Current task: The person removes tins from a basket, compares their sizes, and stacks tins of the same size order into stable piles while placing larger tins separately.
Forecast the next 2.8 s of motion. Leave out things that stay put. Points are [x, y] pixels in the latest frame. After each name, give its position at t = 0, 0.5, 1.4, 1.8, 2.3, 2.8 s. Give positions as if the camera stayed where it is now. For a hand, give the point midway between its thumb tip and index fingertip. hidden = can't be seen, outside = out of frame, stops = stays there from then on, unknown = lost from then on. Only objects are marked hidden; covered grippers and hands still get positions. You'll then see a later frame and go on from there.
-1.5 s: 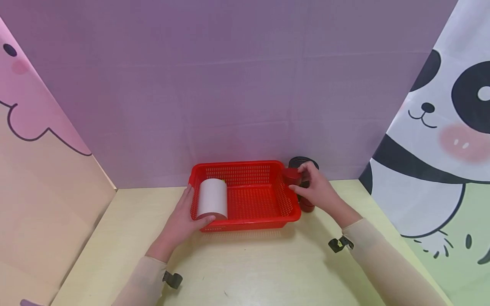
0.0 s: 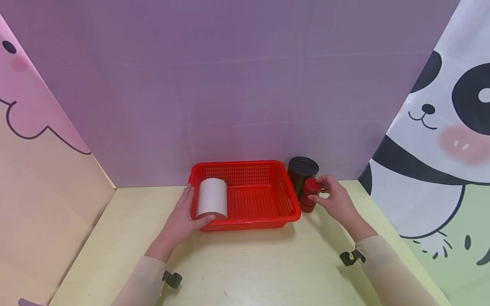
right hand: [320, 188] [319, 189] [320, 190] [320, 190] [319, 186] [306, 181]

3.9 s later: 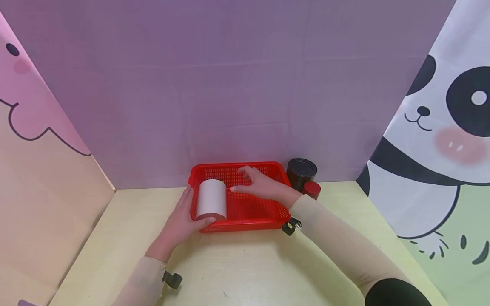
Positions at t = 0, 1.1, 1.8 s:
right hand: [246, 181] [226, 185] [222, 191]

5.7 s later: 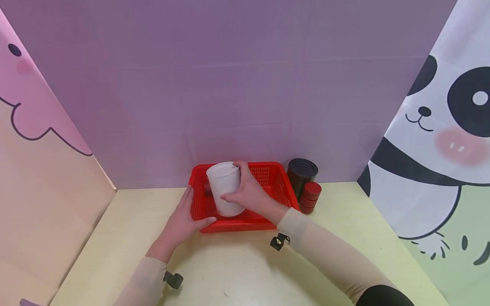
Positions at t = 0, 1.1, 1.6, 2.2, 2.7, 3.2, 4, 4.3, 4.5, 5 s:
large white tin: [227, 189] [269, 169] [294, 157] [330, 148] [343, 149] [343, 157] [335, 169] [333, 173] [332, 175] [331, 177]
right hand: [237, 180] [281, 160] [306, 150] [342, 142] [355, 144] [354, 151] [344, 164] [341, 168] [340, 170] [339, 173]

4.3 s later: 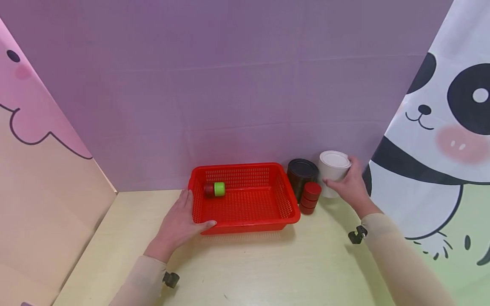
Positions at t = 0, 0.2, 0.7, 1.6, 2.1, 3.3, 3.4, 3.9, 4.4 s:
right hand: [341, 168] [340, 170] [340, 173] [339, 176] [338, 176] [342, 168] [341, 167] [313, 164] [268, 171]

